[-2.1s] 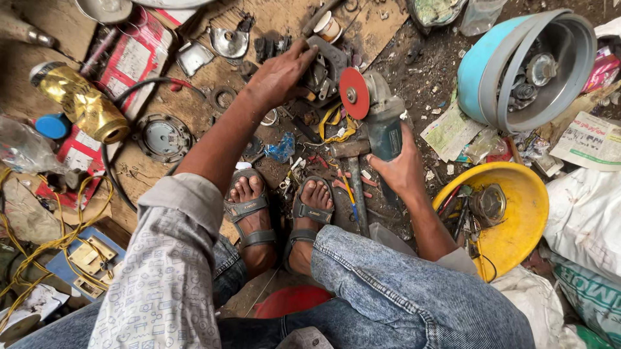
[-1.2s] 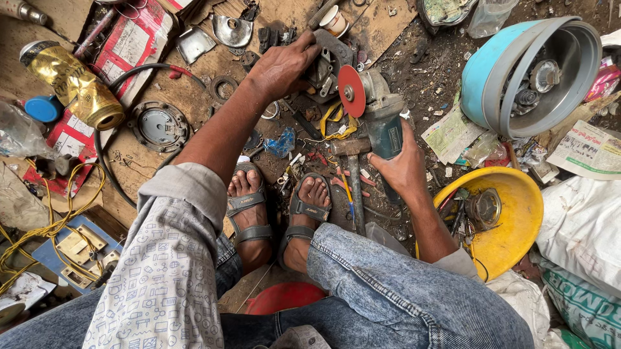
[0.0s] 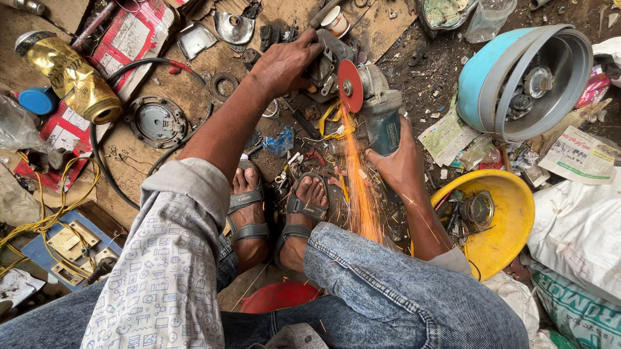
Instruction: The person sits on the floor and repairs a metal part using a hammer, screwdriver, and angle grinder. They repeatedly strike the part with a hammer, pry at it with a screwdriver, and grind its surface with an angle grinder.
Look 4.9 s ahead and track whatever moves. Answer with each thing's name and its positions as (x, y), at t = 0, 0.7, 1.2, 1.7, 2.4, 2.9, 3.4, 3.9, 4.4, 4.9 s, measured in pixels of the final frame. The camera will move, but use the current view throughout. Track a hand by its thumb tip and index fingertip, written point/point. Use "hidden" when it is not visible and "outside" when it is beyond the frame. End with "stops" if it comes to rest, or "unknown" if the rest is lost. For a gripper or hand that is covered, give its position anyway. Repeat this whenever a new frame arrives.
angle grinder with red disc: (377, 110) (376, 108) (376, 112) (377, 117) (491, 150) (473, 143) (445, 125) (435, 115) stops
small metal motor part: (323, 71) (320, 70) (320, 72) (323, 73) (347, 84) (347, 84) (347, 84) (343, 70) (334, 65) (328, 66)
large hexagonal metal nut: (333, 52) (331, 52) (332, 53) (335, 55) (356, 78) (356, 78) (356, 78) (352, 63) (347, 60) (340, 65)
left hand: (302, 83)/(317, 41) (303, 85)/(316, 45) (302, 83)/(316, 43) (302, 83)/(317, 47) (423, 247)/(456, 235) (410, 230)/(432, 225) (375, 208)/(390, 194) (327, 108)/(319, 42) (322, 96)/(317, 40) (326, 94)/(316, 39)
right hand: (370, 154)/(397, 116) (367, 152)/(395, 114) (369, 156)/(398, 119) (371, 163)/(394, 129) (472, 187)/(463, 165) (460, 177)/(439, 160) (432, 148)/(437, 134) (421, 127)/(434, 120) (413, 131)/(435, 120) (401, 169)/(423, 153)

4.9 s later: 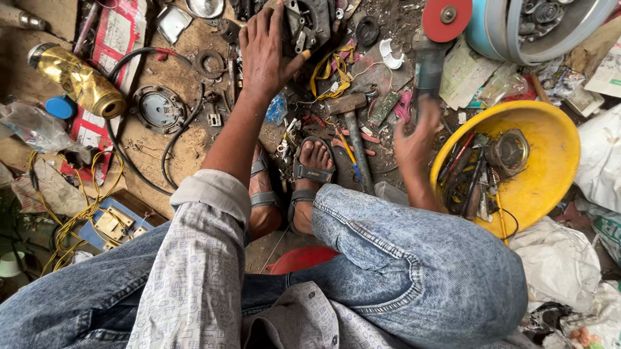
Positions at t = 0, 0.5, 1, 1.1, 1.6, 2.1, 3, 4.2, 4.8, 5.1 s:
small metal motor part: (300, 27) (306, 32) (303, 29) (302, 29) (302, 29) (302, 29) (302, 29) (308, 35) (315, 35) hidden
large hexagonal metal nut: (307, 21) (318, 29) (313, 29) (312, 29) (312, 29) (312, 29) (312, 29) (314, 13) (318, 6) (315, 4)
flat rusty chisel: hidden (332, 130) (331, 145) (339, 153) (372, 172) (371, 160) (368, 91) (352, 38) (347, 45) (345, 51)
right hand: (402, 120)/(424, 97) (328, 133)/(328, 121) (321, 145)/(320, 138) (333, 152)/(332, 143) (364, 170)/(366, 161) (362, 154)/(363, 146) (380, 89)/(377, 86) (348, 40)/(354, 29) (341, 47)/(348, 33) (337, 49)/(343, 37)

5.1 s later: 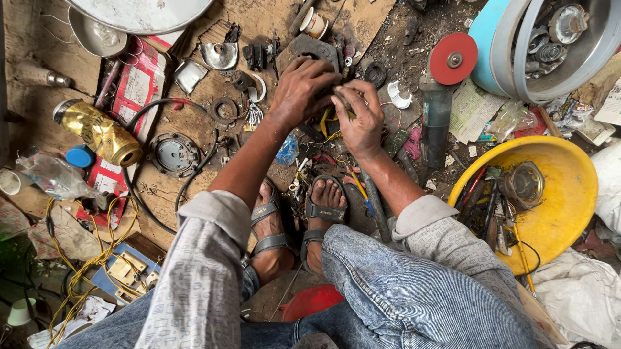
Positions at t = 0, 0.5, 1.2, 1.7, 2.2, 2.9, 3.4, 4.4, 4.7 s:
large hexagonal metal nut: (311, 55) (309, 59) (308, 57) (302, 60) (315, 68) (309, 59) (314, 60) (312, 56) (312, 54)
flat rusty chisel: (343, 100) (340, 97) (335, 100) (341, 106) (361, 100) (351, 86) stops
left hand: (335, 100)/(338, 76) (326, 93)/(332, 81) (325, 94)/(336, 81) (323, 102)/(335, 76) (311, 108)/(310, 72) (318, 94)/(312, 79) (312, 90)/(311, 78) (333, 98)/(332, 67) (339, 93)/(342, 72)
right hand: (334, 100)/(339, 90) (334, 107)/(344, 85) (341, 136)/(354, 108) (334, 106)/(335, 94) (361, 109)/(366, 94) (353, 96)/(356, 83) (350, 94)/(352, 80) stops

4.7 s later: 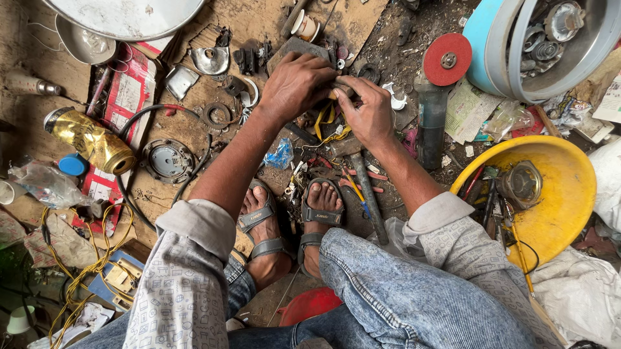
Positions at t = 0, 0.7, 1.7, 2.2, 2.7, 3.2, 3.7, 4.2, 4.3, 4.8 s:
large hexagonal metal nut: (302, 55) (298, 58) (295, 57) (289, 58) (293, 63) (291, 70) (299, 78) stops
flat rusty chisel: (342, 88) (331, 86) (323, 102) (308, 101) (324, 115) (329, 94) (296, 55) (352, 166) (355, 165) (349, 134)
hammer with grey handle: (362, 174) (362, 174) (357, 167) (397, 148) (389, 137) (376, 144) (361, 173) hidden hidden hidden
left hand: (330, 95)/(332, 73) (328, 94)/(331, 75) (324, 92)/(332, 80) (323, 92)/(332, 79) (323, 102)/(333, 82) (315, 79)/(322, 67) (298, 58)/(301, 45) (319, 151)/(322, 139) (325, 155)/(326, 140) (307, 95)/(278, 65)
right hand: (337, 93)/(340, 78) (337, 91)/(340, 78) (353, 183)/(365, 171) (394, 163)/(382, 164) (377, 149)/(369, 150) (373, 154)/(368, 159) (358, 178)/(368, 172) (345, 157)/(349, 136) (339, 150)/(339, 139) (354, 131)/(356, 124)

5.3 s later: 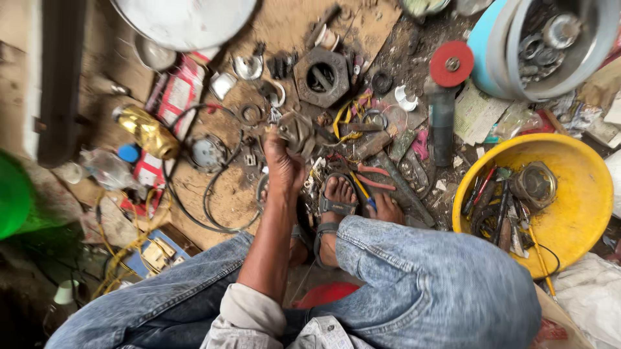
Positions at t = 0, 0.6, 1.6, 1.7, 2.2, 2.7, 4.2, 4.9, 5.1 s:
small metal motor part: (295, 134) (206, 290) outside outside outside (253, 291) (264, 288) (267, 298) (269, 305)
yellow and blue screwdriver: (363, 191) (454, 137) (339, 297) (337, 302) (340, 310) (335, 291) (349, 296) stops
left hand: (277, 130)/(292, 114) (183, 192)/(245, 167) (153, 258)/(212, 226) (160, 259)/(216, 227) (233, 294)/(257, 252) (245, 235)/(271, 235) (232, 242)/(262, 227) (244, 255)/(268, 232) (252, 263)/(274, 238)
right hand: (366, 210)/(376, 195) (474, 157)/(464, 146) (367, 312)/(341, 280) (366, 317)/(340, 285) (356, 322)/(344, 303) (368, 303)/(352, 279) (374, 311)/(353, 288) (373, 311)/(353, 290) (377, 313)/(357, 293)

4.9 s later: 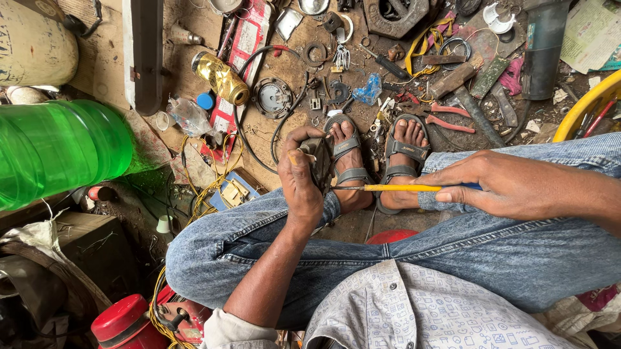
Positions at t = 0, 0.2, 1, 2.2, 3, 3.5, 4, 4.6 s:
yellow and blue screwdriver: (412, 188) (414, 190) (411, 201) (402, 207) (407, 202) (404, 205) (398, 191) (395, 192)
left hand: (297, 155)/(319, 135) (305, 159)/(326, 140) (301, 150)/(323, 141) (306, 153)/(324, 148) (310, 159)/(327, 147) (297, 152)/(318, 142) (299, 147)/(319, 140) (303, 146)/(319, 141)
right hand: (443, 199)/(418, 185) (447, 201)/(423, 188) (433, 220)/(418, 201) (426, 218)/(397, 195) (432, 217)/(413, 206) (427, 207)/(413, 195) (436, 204)/(405, 179) (438, 203)/(404, 184)

